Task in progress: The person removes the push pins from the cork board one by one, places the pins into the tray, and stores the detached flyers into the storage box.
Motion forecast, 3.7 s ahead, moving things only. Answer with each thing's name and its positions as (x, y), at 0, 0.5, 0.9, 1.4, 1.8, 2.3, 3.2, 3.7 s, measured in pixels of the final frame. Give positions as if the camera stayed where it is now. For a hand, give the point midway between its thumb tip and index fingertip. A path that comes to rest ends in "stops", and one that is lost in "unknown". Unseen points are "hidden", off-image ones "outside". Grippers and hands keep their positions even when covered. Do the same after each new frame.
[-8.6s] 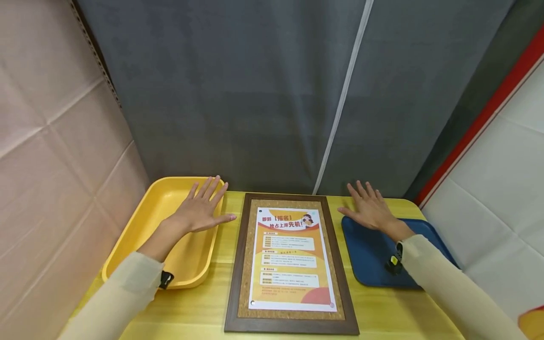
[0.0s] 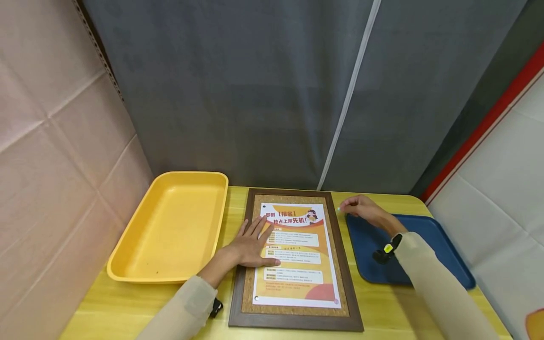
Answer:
white push pin: (338, 209) (351, 212) (358, 215) (362, 219) (361, 220) (362, 221) (362, 221) hidden
right hand: (341, 211) (354, 214) (360, 217) (364, 219) (364, 223) (365, 223) (357, 213) (336, 208)

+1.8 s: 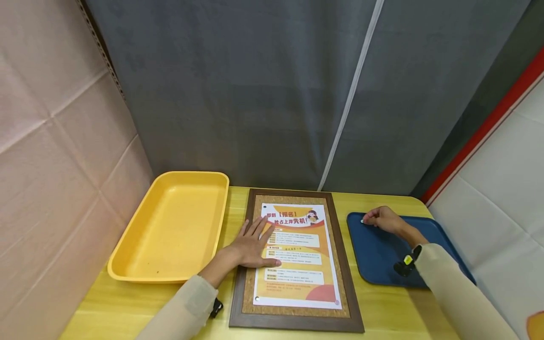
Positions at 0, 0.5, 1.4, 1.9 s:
right hand: (365, 223) (365, 224) (358, 214) (337, 209)

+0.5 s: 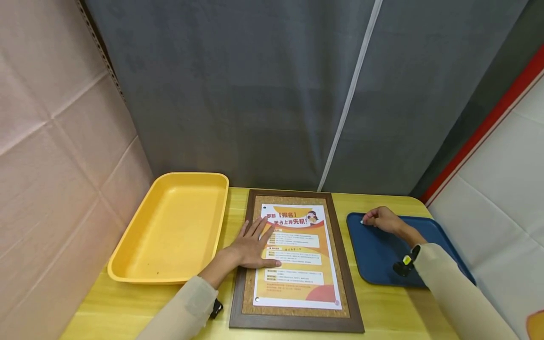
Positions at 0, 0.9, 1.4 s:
right hand: (365, 224) (358, 214) (337, 209)

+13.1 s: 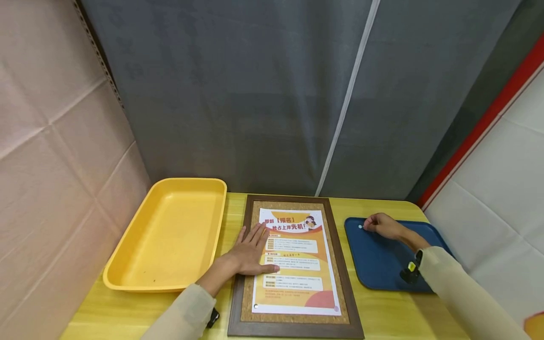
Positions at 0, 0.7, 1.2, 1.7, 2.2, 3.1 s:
right hand: (368, 230) (368, 231) (368, 227) (355, 224) (337, 228) (307, 248)

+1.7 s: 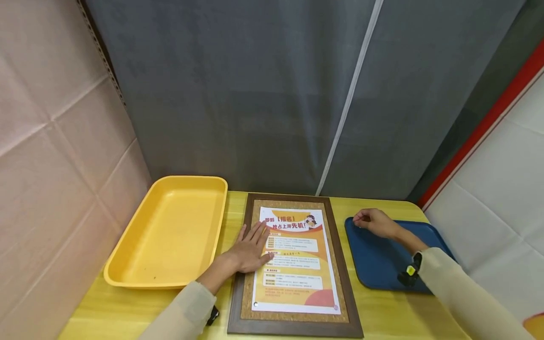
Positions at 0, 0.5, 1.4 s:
right hand: (355, 224) (337, 228) (307, 248)

